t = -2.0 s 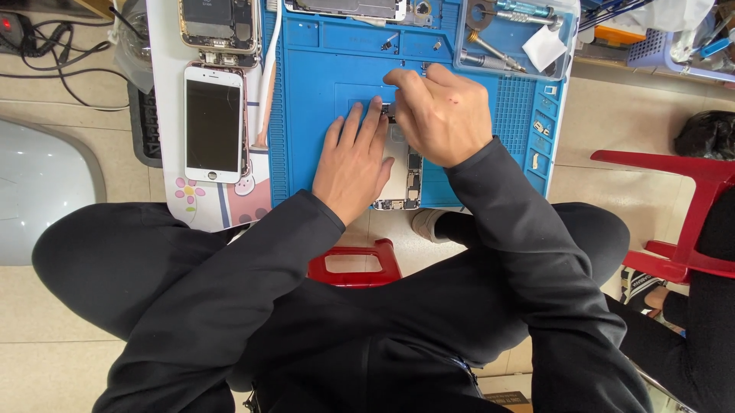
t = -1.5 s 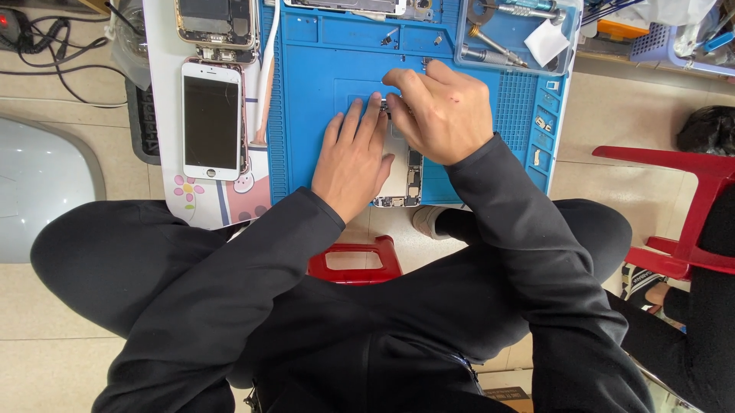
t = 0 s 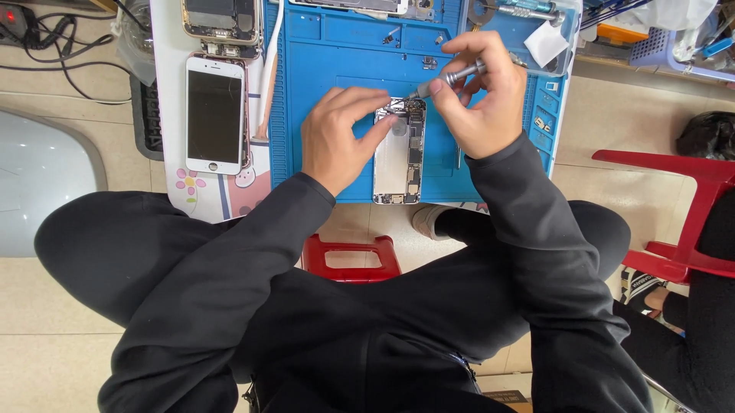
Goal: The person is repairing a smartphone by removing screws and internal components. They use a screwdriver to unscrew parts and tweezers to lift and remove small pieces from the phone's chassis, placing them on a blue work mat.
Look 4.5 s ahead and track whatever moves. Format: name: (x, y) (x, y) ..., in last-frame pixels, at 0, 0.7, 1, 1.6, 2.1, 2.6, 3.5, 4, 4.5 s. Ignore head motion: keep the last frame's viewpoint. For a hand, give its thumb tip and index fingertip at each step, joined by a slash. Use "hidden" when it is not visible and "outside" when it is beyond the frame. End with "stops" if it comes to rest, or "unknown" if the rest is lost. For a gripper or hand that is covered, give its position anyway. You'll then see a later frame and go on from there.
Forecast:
silver precision screwdriver: (448, 79) (473, 72) (555, 19) (524, 36) (515, 32) stops
curved metal tweezers: (459, 156) (459, 156) (459, 156) (459, 156) (476, 104) (529, 121) (494, 115) (487, 108) (485, 107)
left hand: (394, 116)/(389, 101) (395, 113)/(397, 114) (400, 117)/(401, 115) (392, 108)/(394, 104) (398, 114)/(404, 116) (400, 119)/(404, 121) (403, 127)/(410, 131) stops
right hand: (437, 77)/(447, 51) (465, 69)/(476, 46) (542, 21)/outside (524, 34)/(523, 30) (465, 115)/(475, 112) (469, 119)/(489, 101) (435, 124)/(429, 131) (432, 117)/(423, 132) (435, 113)/(427, 129)

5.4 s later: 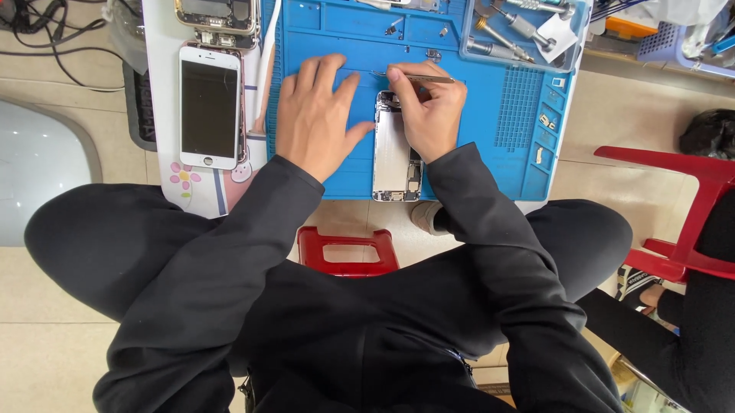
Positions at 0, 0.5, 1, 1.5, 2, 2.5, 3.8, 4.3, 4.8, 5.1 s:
curved metal tweezers: (418, 78) (409, 79) (409, 80) (429, 101) (429, 100) (432, 96) (403, 86) (416, 71) (417, 70) (409, 75)
small silver metal bracket: hidden hidden hidden (393, 105) (393, 105) (395, 105) (374, 72) (381, 65) stops
right hand: (393, 70)/(388, 74) (388, 73)/(383, 72) (388, 73)/(383, 75) (408, 99)/(406, 102) (411, 95)/(407, 101) (414, 92)/(408, 99) (390, 80)/(387, 73) (401, 64)/(395, 77) (402, 64)/(396, 82) (398, 68)/(394, 67)

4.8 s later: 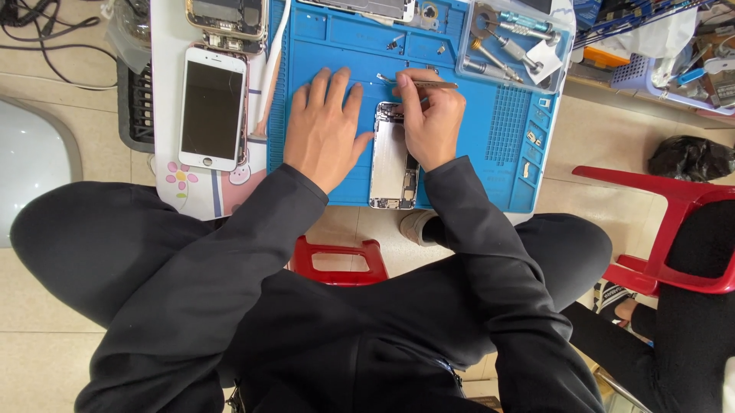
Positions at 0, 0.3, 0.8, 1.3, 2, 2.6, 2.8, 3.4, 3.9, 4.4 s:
curved metal tweezers: (423, 83) (415, 88) (421, 77) (419, 85) (413, 86) (413, 87) (411, 94) (416, 94) (418, 95) (475, 104)
right hand: (404, 78)/(397, 95) (399, 82)/(395, 80) (399, 74)/(389, 95) (397, 79)/(392, 100) (396, 82)/(389, 82) (397, 81)/(390, 78) (391, 83)/(384, 78) (397, 85)/(391, 82) (400, 85)/(393, 83) (452, 93)/(466, 66)

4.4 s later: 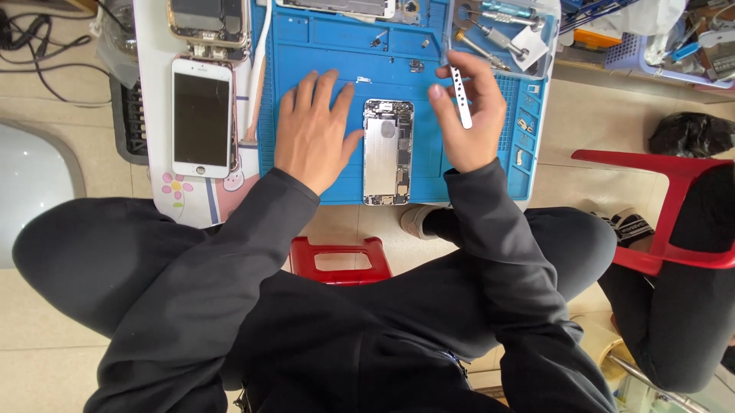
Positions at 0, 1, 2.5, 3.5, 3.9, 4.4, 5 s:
curved metal tweezers: (459, 94) (414, 130) (417, 128) (440, 113) (450, 124) (445, 125) (452, 149)
left hand: (362, 130)/(348, 86) (381, 150)/(376, 121) (377, 151)/(377, 110) (377, 150)/(378, 112) (374, 155)/(373, 119) (373, 176)/(371, 138) (391, 155)/(385, 112)
right hand: (436, 85)/(447, 57) (403, 126)/(407, 123) (412, 125)/(416, 123) (444, 114)/(436, 106) (442, 124)/(443, 118) (434, 133)/(443, 127) (518, 43)/(515, 38)

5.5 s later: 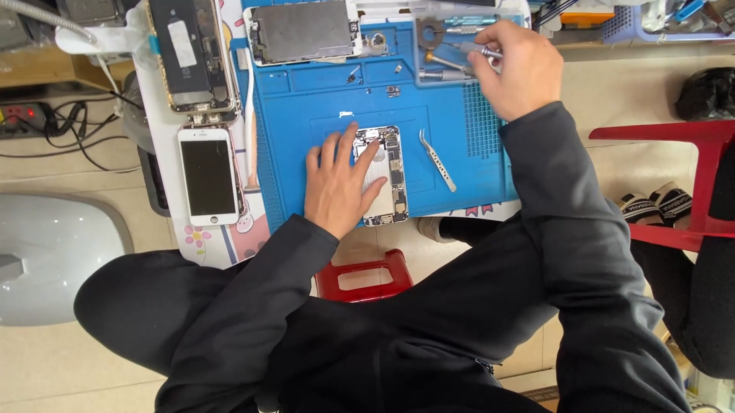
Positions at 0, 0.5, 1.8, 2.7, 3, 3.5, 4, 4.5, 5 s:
silver precision screwdriver: (478, 49) (440, 107) (408, 103) (416, 102) (443, 93) (498, 56) (495, 75) (423, 120) (417, 123)
left hand: (385, 176)/(373, 142) (383, 180)/(372, 144) (382, 181)/(365, 134) (364, 137)/(359, 142) (366, 140)/(363, 138) (366, 133)/(365, 136) (398, 167)/(391, 142) stops
right hand: (474, 53)/(481, 44) (424, 115)/(431, 109) (393, 112)/(394, 104) (401, 109)/(403, 103) (429, 98)/(431, 95) (486, 51)/(503, 60) (480, 72)/(480, 78) (411, 122)/(413, 119) (407, 127)/(411, 121)

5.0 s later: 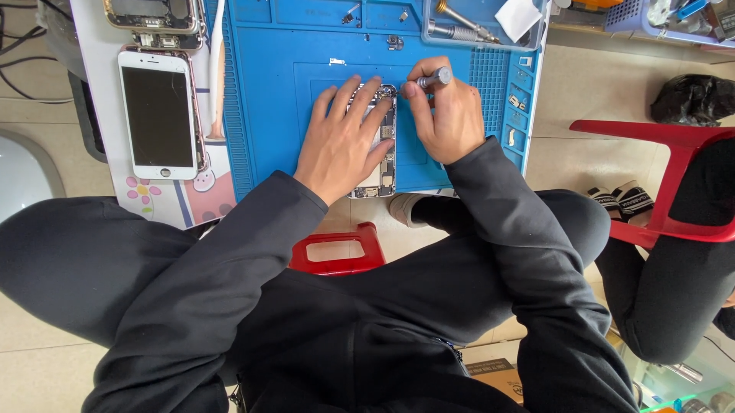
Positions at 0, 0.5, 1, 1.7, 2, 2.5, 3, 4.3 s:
silver precision screwdriver: (423, 83) (422, 79) (414, 81) (410, 87) (415, 85) (407, 88) (412, 84) (494, 4)
right hand: (410, 85)/(415, 80) (399, 80)/(419, 54) (407, 76)/(401, 59) (418, 78)/(412, 59) (403, 75)/(408, 53) (416, 74)/(407, 61) (401, 81)/(403, 64) (489, 9)/outside

